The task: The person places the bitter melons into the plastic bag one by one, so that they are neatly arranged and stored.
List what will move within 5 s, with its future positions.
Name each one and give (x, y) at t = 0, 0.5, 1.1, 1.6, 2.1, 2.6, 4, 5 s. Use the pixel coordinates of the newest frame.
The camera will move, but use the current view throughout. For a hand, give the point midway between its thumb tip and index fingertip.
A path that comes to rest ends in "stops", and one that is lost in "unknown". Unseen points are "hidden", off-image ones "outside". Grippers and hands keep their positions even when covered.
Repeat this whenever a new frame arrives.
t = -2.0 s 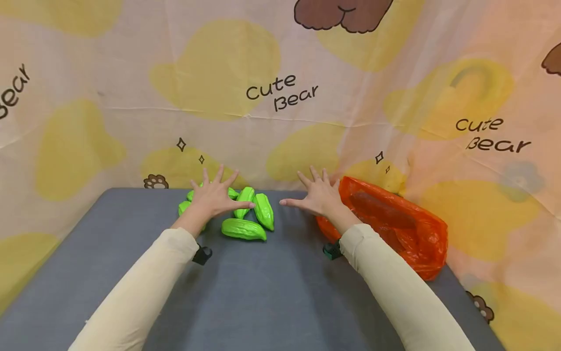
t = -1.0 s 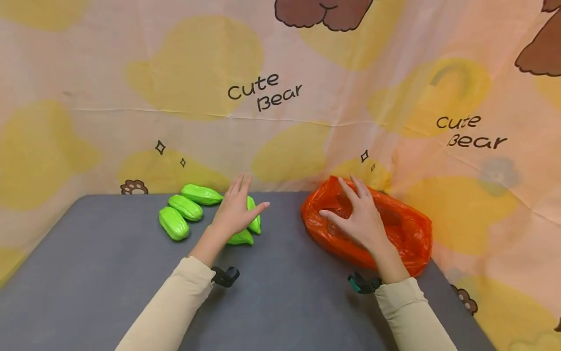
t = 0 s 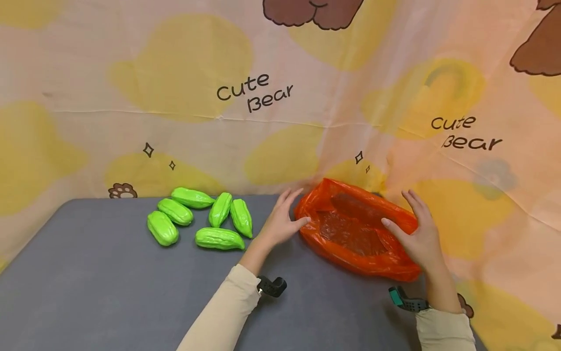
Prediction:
red plastic bag: (359, 230) (359, 230) (355, 227) (349, 231) (343, 234) (333, 227) stops
left hand: (303, 204) (311, 216) (301, 212) (291, 213) (287, 213) (284, 210) (216, 232) (213, 236)
right hand: (391, 205) (403, 225) (392, 224) (393, 230) (384, 243) (374, 233) stops

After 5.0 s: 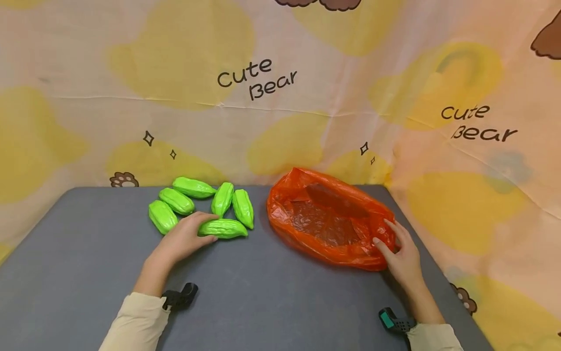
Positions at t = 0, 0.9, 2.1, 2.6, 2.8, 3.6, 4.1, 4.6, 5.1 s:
green bitter melon: (223, 228) (224, 229) (272, 200) (290, 196) (294, 194) (302, 207) (301, 207) (303, 204) (308, 203)
left hand: (214, 227) (215, 229) (264, 203) (282, 198) (286, 197) (295, 211) (295, 208) (297, 205) (302, 205)
right hand: (376, 229) (370, 209) (382, 206) stops

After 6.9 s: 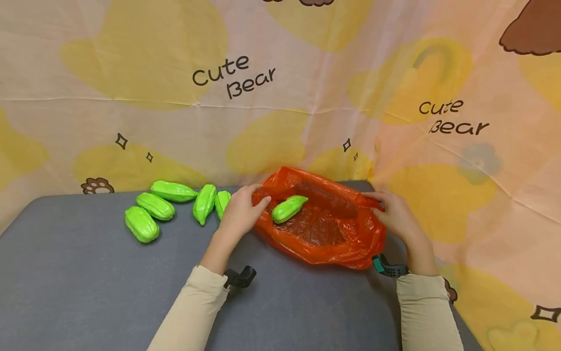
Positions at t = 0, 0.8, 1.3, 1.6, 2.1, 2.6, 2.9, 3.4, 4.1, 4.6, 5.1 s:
green bitter melon: (224, 207) (224, 207) (224, 207) (224, 207) (228, 212) (230, 212) (230, 212) (231, 210) (230, 209) (231, 205) (236, 201)
left hand: (264, 192) (237, 190) (233, 193) (231, 195) (230, 199) (231, 201) (231, 202) (233, 205) (231, 207) (232, 204) (238, 200)

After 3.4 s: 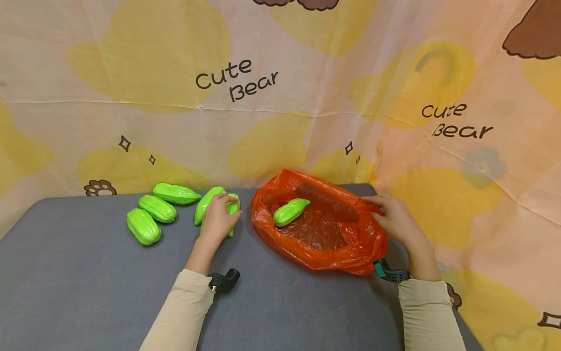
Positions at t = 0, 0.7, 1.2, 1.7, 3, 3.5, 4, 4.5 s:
green bitter melon: (232, 213) (232, 212) (233, 208) (237, 204) (259, 191) (279, 186) (295, 187) (298, 194)
left hand: (235, 207) (233, 209) (233, 206) (240, 202) (264, 193) (285, 188) (300, 189) (302, 196)

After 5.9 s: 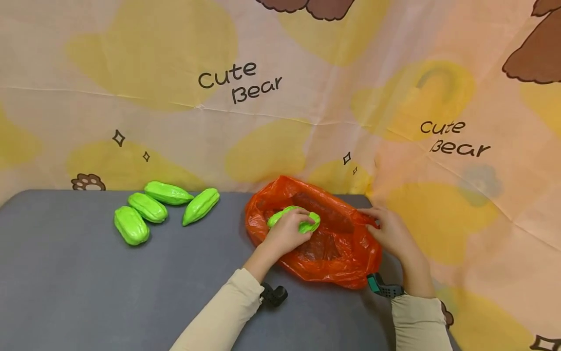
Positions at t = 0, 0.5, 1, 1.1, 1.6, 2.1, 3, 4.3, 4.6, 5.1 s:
left hand: (311, 229) (310, 232) (309, 233) (308, 231) (304, 228) (304, 230) (303, 228) (268, 203) (255, 195) (231, 191)

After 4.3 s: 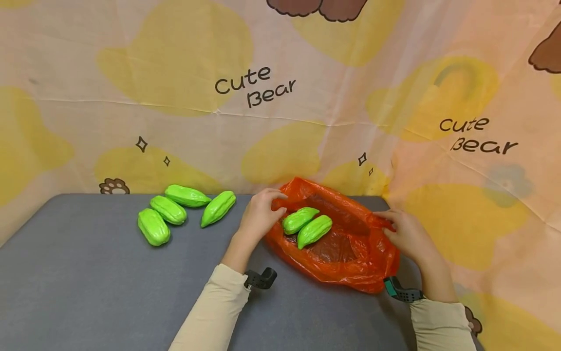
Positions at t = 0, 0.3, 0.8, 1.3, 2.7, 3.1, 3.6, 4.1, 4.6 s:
green bitter melon: (218, 208) (218, 208) (218, 208) (218, 208) (221, 203) (227, 204) (239, 201) (247, 194) (255, 191)
left hand: (283, 204) (270, 197) (247, 193) (235, 193) (223, 200) (226, 201) (235, 194) (243, 189) (252, 187)

